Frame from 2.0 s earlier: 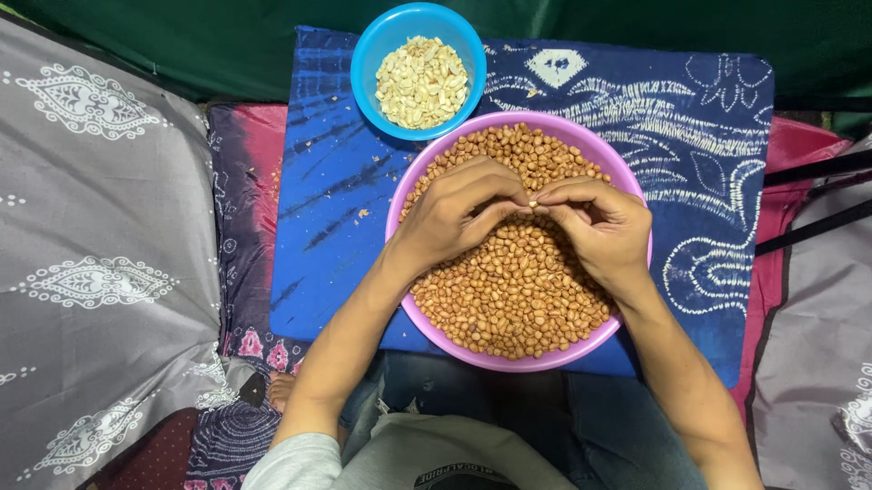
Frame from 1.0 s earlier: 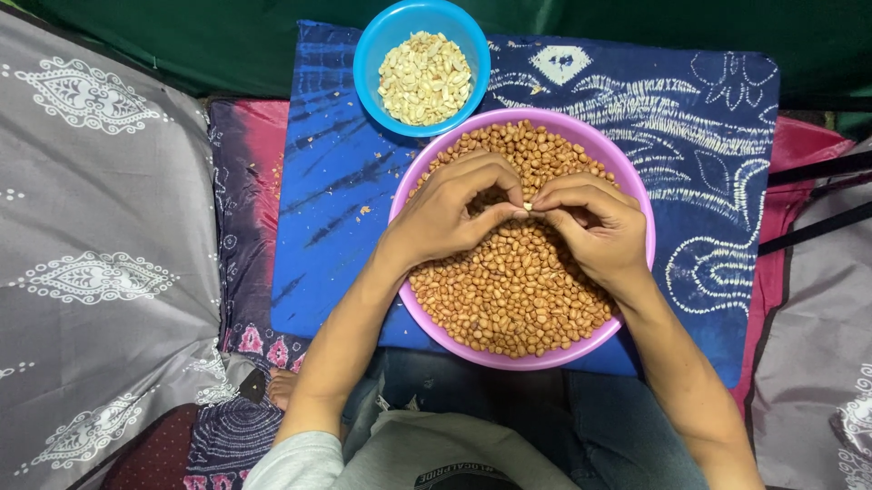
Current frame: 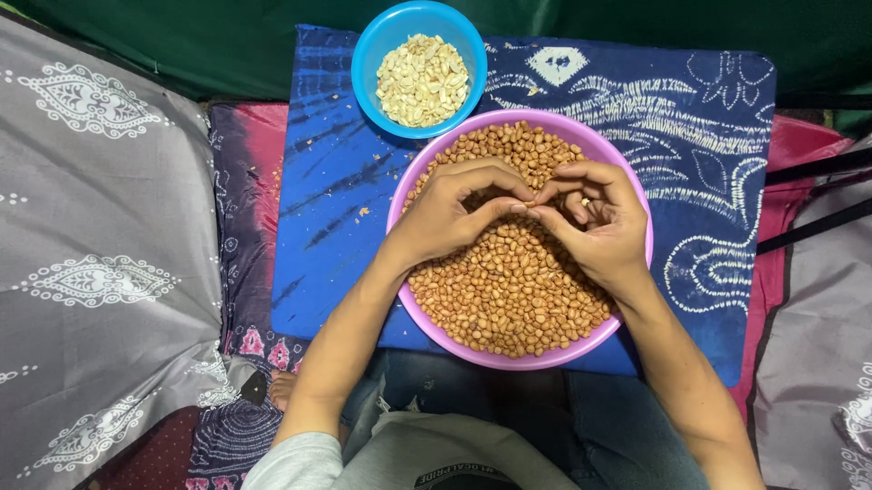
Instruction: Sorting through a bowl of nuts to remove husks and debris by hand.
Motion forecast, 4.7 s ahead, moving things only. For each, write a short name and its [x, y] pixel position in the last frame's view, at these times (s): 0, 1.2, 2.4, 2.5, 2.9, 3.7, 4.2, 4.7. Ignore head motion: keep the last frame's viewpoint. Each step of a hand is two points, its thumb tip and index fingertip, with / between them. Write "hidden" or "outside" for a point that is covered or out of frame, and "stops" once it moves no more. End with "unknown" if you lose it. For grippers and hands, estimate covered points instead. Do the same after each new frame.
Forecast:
right hand: [534, 209]/[564, 170] [534, 199]/[556, 164] [537, 193]/[562, 169] [538, 192]/[561, 167] [541, 194]/[565, 170] [534, 201]/[567, 165] [533, 200]/[537, 199] [532, 203]/[536, 202]

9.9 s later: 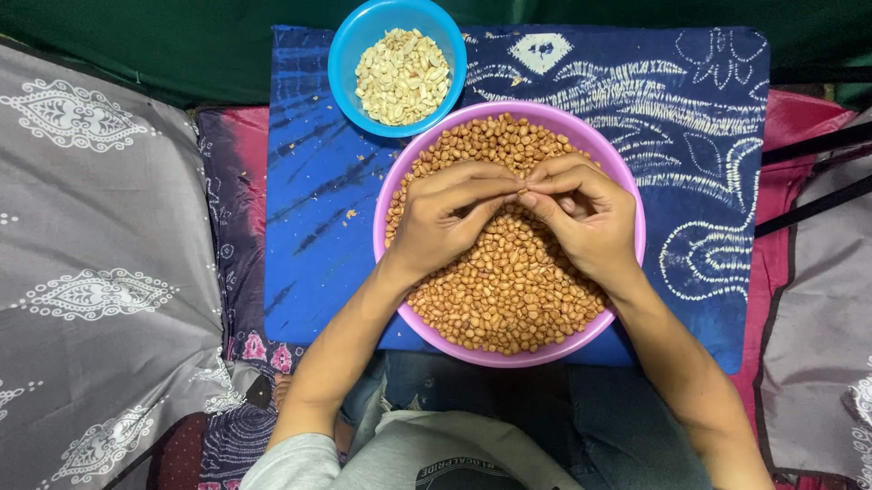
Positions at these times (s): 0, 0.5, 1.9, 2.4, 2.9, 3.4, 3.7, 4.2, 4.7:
peanut: [523, 189] [525, 190] [543, 186] [520, 177] [518, 188] [511, 184] [506, 180] [508, 187] [504, 176]
left hand: [506, 195]/[519, 189] [509, 199]/[521, 188] [496, 180]/[507, 160] [496, 190]/[506, 177] [508, 190]/[518, 183] [494, 179]/[508, 169] [498, 186]/[498, 170] [505, 190]/[503, 180] [496, 177]/[502, 163]
right hand: [524, 198]/[530, 193] [535, 185]/[533, 186] [552, 190]/[526, 151] [537, 172]/[535, 142] [525, 187]/[522, 128] [519, 186]/[500, 155] [510, 198]/[513, 167] [513, 199]/[517, 189] [541, 173]/[527, 166]

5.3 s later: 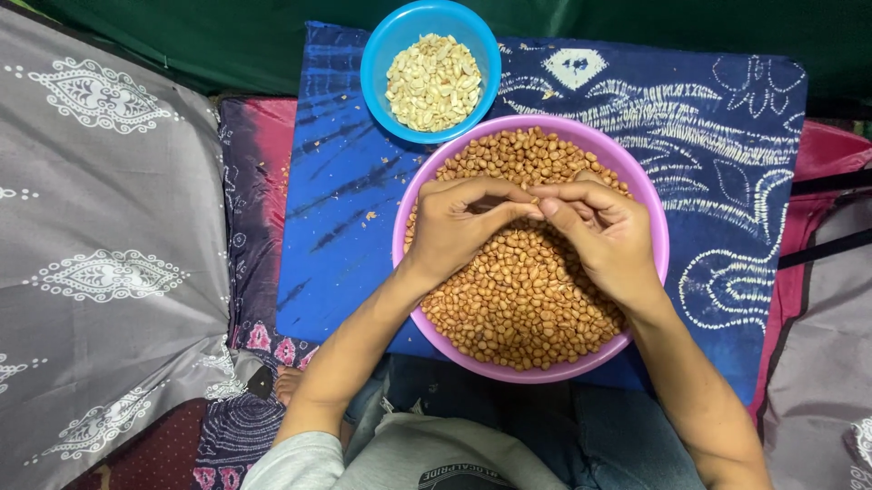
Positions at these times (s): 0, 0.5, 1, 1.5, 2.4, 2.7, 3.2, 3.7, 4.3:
left hand: [532, 211]/[530, 200] [523, 198]/[535, 181] [528, 204]/[535, 187] [521, 212]/[526, 194] [521, 212]/[524, 195] [518, 214]/[524, 198] [528, 208]/[538, 191] [529, 214]/[536, 199] [525, 208]/[531, 182]

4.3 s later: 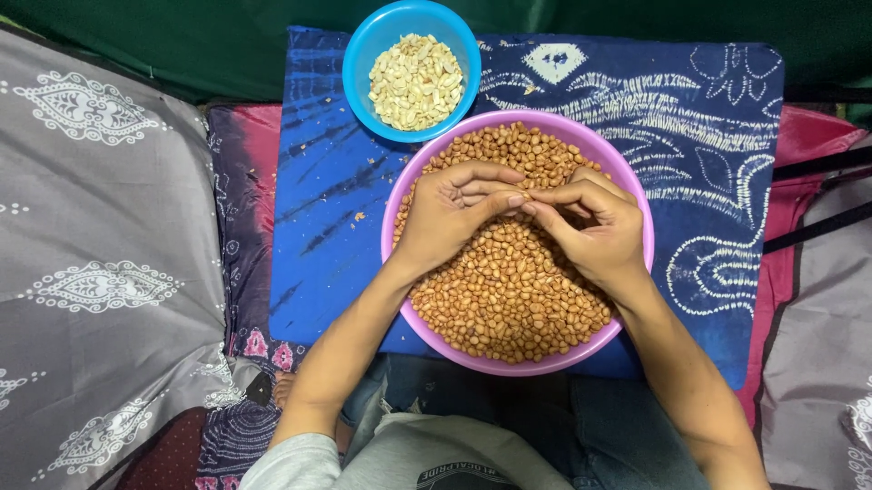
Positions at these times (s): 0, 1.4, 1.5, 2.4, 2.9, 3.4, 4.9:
left hand: [513, 202]/[518, 177] [514, 201]/[519, 170] [513, 199]/[518, 172] [513, 207]/[518, 185] [510, 201]/[523, 179] [511, 204]/[518, 189] [505, 210]/[513, 194]

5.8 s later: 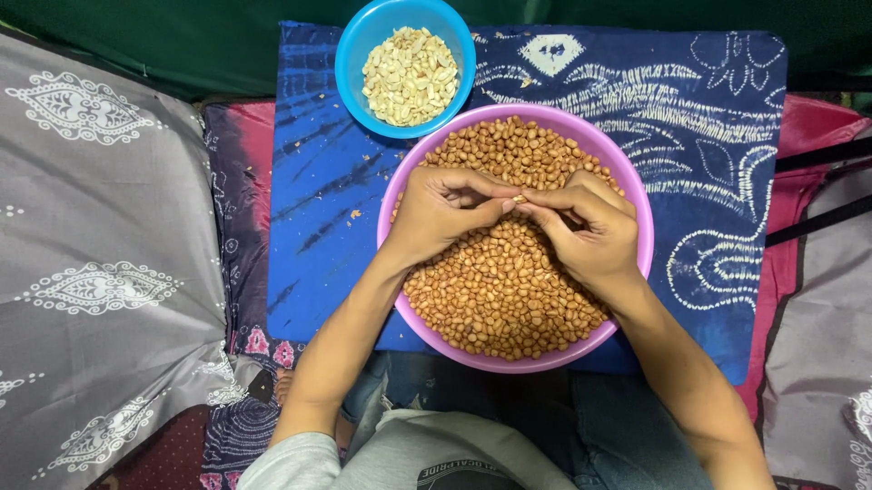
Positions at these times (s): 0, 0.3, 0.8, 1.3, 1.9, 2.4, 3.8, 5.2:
left hand: [506, 212]/[510, 193] [504, 218]/[508, 200] [505, 222]/[507, 204] [505, 217]/[512, 203] [508, 204]/[520, 194] [508, 211]/[523, 207] stops
right hand: [524, 200]/[526, 195] [526, 202]/[526, 201] [524, 209]/[520, 212] [525, 205]/[525, 193] [530, 201]/[525, 190] [527, 210]/[526, 203] [530, 211]/[527, 199] [530, 209]/[530, 209]

